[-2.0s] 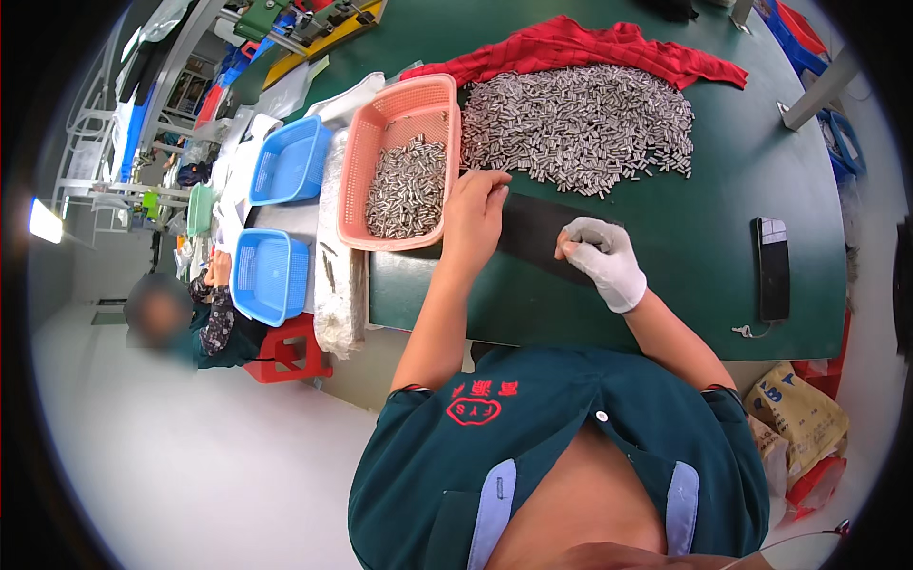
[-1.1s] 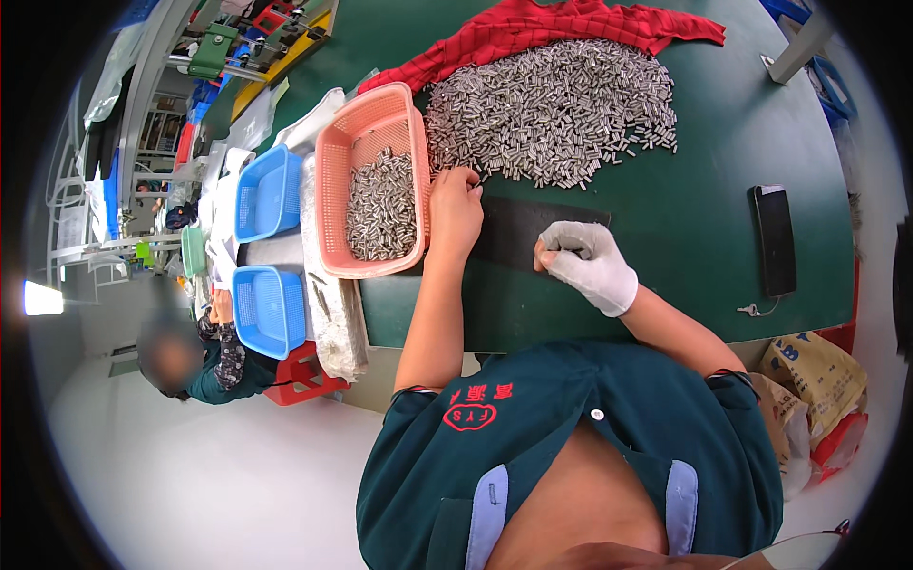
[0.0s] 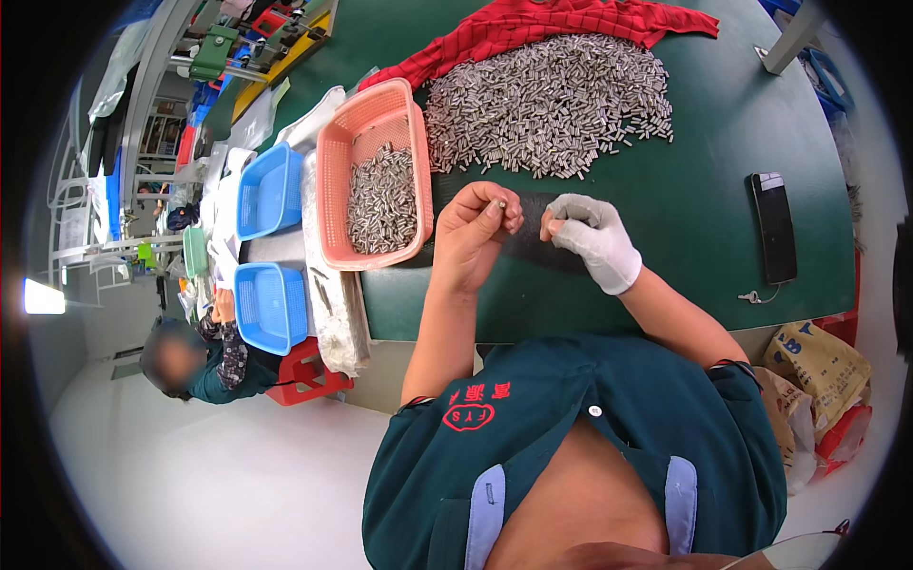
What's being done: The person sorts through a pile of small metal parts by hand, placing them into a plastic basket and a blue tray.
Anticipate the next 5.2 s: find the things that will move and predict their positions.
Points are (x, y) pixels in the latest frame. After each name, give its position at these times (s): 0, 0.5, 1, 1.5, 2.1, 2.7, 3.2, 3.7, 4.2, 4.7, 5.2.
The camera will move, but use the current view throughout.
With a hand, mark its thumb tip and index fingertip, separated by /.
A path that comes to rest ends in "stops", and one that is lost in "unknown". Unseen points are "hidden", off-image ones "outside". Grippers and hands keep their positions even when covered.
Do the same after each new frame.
small silver metal cylinder: (502, 204) (519, 224) (530, 227) (534, 225) (538, 227) (541, 229) (545, 237) (545, 237) (545, 237) (546, 234) (509, 238)
left hand: (497, 205)/(501, 202) (511, 225)/(518, 219) (522, 223)/(523, 213) (527, 225)/(526, 217) (514, 225)/(517, 213) (534, 238)/(534, 225) (535, 240)/(537, 235) unknown
right hand: (549, 224)/(545, 230) (557, 211)/(552, 213) (540, 232)/(545, 230) (539, 228)/(544, 226) (575, 192)/(570, 194) (596, 170)/(585, 184) (627, 149)/(594, 193) (618, 152)/(594, 196) (600, 164)/(578, 199) (590, 164)/(570, 211) (525, 243)/(521, 242)

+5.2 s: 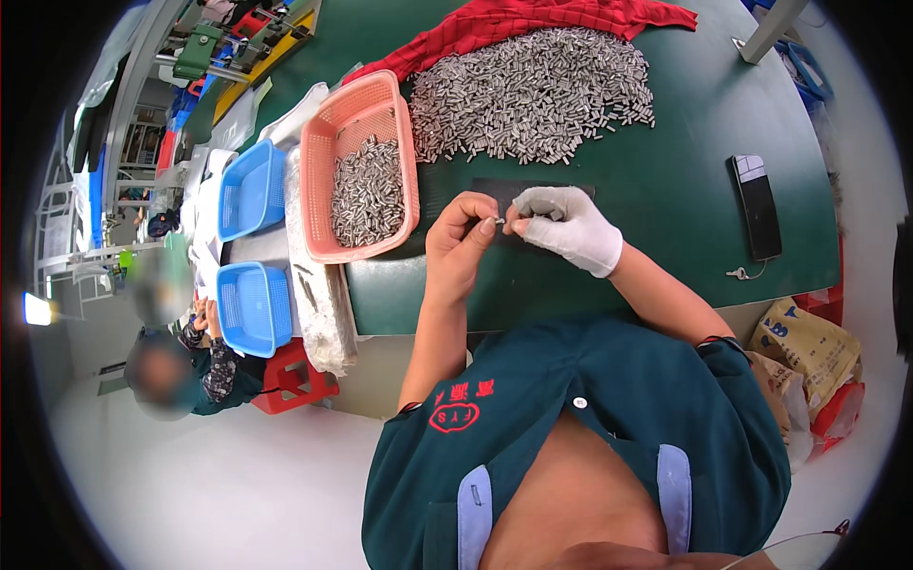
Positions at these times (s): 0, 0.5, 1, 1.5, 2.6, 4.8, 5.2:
small silver metal cylinder: hidden hidden hidden hidden (502, 193) (528, 231) (527, 232)
left hand: (493, 222)/(491, 217) (497, 224)/(494, 223) (367, 212)/(364, 208) (468, 167)/(463, 160) (497, 193)/(498, 187) (518, 236)/(521, 230) (518, 236)/(520, 230)
right hand: (516, 224)/(511, 224) (514, 224)/(508, 227) (547, 202)/(543, 203) (541, 215)/(538, 217) (553, 187)/(547, 197) (596, 138)/(566, 179) (587, 144)/(560, 186)

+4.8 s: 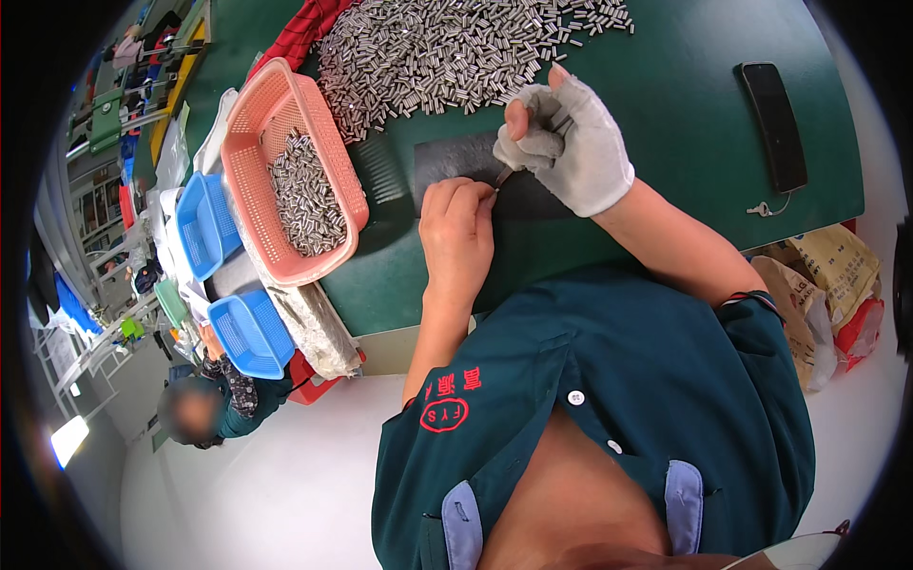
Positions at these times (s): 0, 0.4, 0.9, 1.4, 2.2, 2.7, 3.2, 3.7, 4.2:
small silver metal cylinder: (496, 191) (495, 193) (496, 189) (462, 200) (466, 208) (484, 189) (489, 191) stops
thin dark pointed metal tool: (505, 174) (503, 180) hidden hidden hidden (510, 184) (504, 180) (502, 184) (494, 194)
left hand: (486, 198)/(487, 193) (486, 198)/(486, 193) (487, 193)/(487, 191) (458, 204)/(454, 199) (459, 212)/(455, 209) (476, 193)/(470, 192) (482, 195)/(479, 194) stops
right hand: (556, 65)/(525, 133) (545, 79)/(518, 144) (526, 103)/(507, 162) (497, 188)/(490, 192) (479, 213)/(471, 210) (574, 50)/(540, 134) (548, 68)/(536, 138) (544, 71)/(532, 142) (528, 95)/(520, 160)

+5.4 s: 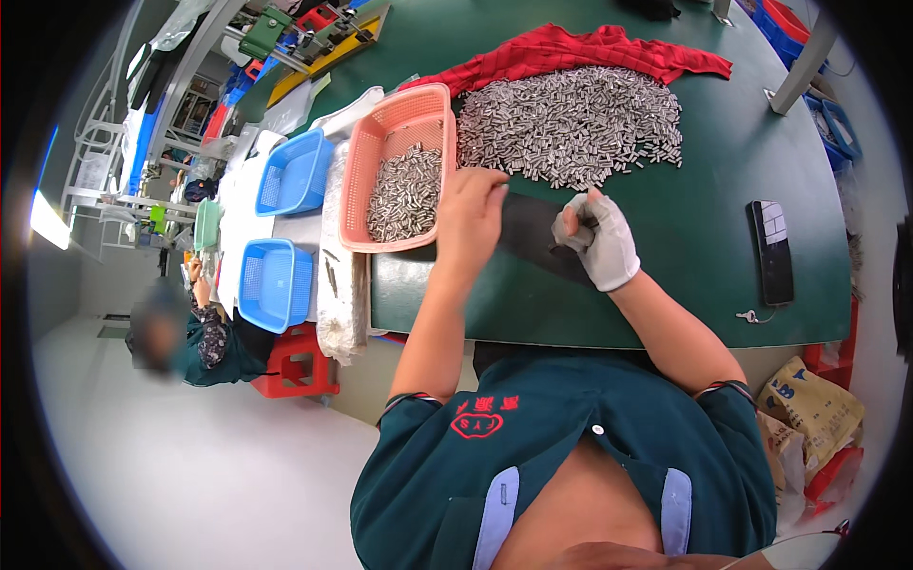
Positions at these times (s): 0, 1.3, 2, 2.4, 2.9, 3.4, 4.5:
small silver metal cylinder: hidden hidden (519, 200) (531, 215) hidden hidden (553, 253)
thin dark pointed metal tool: (558, 247) (557, 245) (559, 243) (561, 240) (578, 231) stops
left hand: (490, 182)/(490, 172) (502, 180)/(497, 177) (513, 197)/(515, 191) (523, 215)/(525, 213) (549, 256)/(552, 251) (544, 254)/(549, 243) (545, 254)/(545, 252)
right hand: (594, 187)/(576, 227) (591, 188)/(575, 228) (592, 189)/(577, 228) (611, 175)/(591, 215) (624, 168)/(605, 203) stops

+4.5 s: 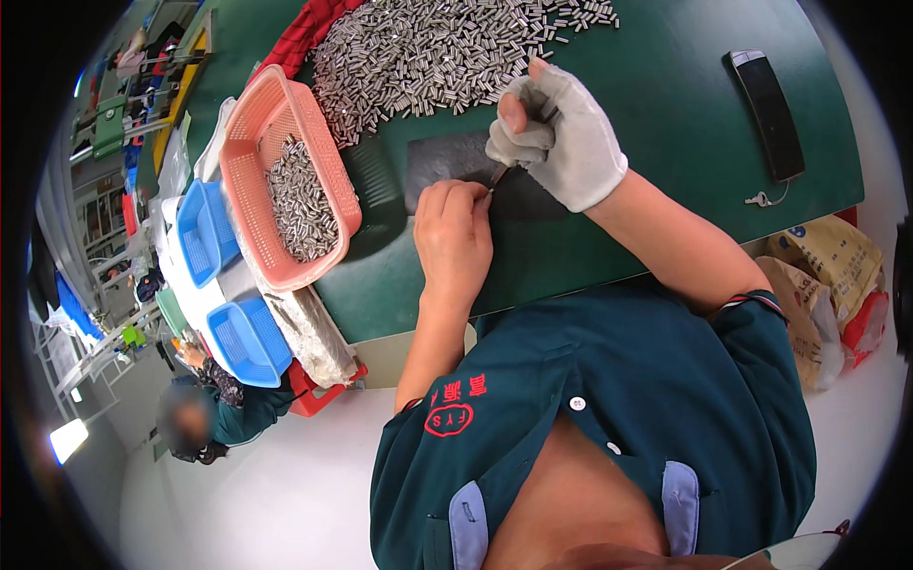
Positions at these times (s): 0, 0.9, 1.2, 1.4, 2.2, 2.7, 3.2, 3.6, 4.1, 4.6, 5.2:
small silver metal cylinder: (491, 191) (495, 192) (495, 186) (491, 183) (461, 212) hidden hidden hidden hidden hidden hidden
small silver metal cylinder: hidden hidden hidden hidden hidden hidden hidden hidden (424, 140) (466, 157) (500, 184)
left hand: (482, 195)/(481, 193) (485, 197)/(483, 198) (485, 192)/(482, 193) (478, 190)/(473, 190) (455, 216)/(450, 214) (317, 224)/(313, 222) (404, 146)/(397, 136) (412, 114)/(405, 109) (418, 143)/(417, 134) (460, 164)/(457, 160) (492, 189)/(490, 188)
right hand: (533, 63)/(530, 115) (523, 94)/(513, 150) (508, 100)/(501, 156) (498, 99)/(493, 158) (467, 214)/(465, 213) (498, 185)/(506, 200) (511, 145)/(525, 170) (509, 152)/(516, 173) (513, 159)/(516, 179) (549, 106)/(533, 159) (561, 64)/(552, 134)

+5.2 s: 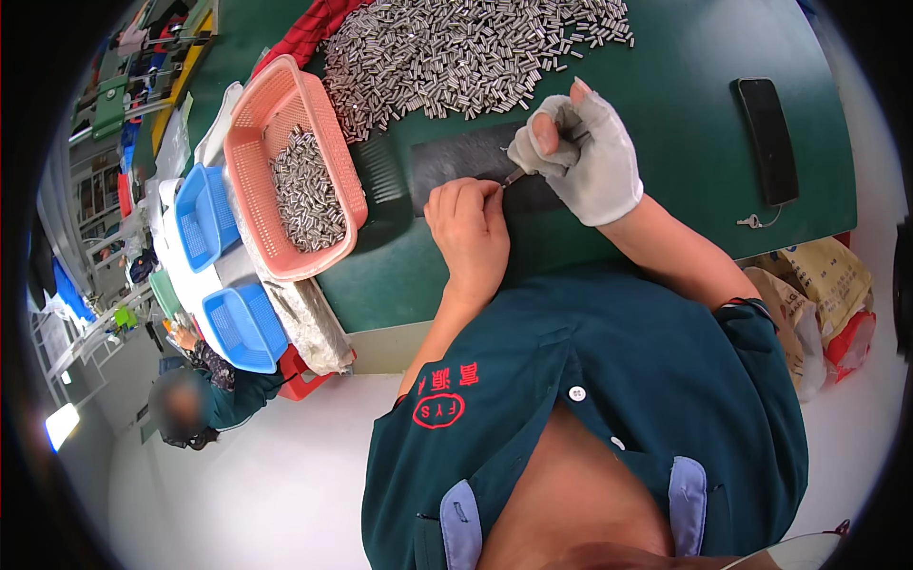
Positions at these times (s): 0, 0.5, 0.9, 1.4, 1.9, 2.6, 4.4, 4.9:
small silver metal cylinder: (504, 187) (503, 188) (503, 189) (503, 183) (468, 197) (475, 199) hidden (488, 190)
right hand: (576, 81)/(561, 148) (570, 82)/(556, 147) (555, 99)/(536, 158) (551, 97)/(532, 163) (489, 193)/(484, 190) (485, 200)/(479, 200) (567, 84)/(551, 155) (554, 103)/(540, 167)

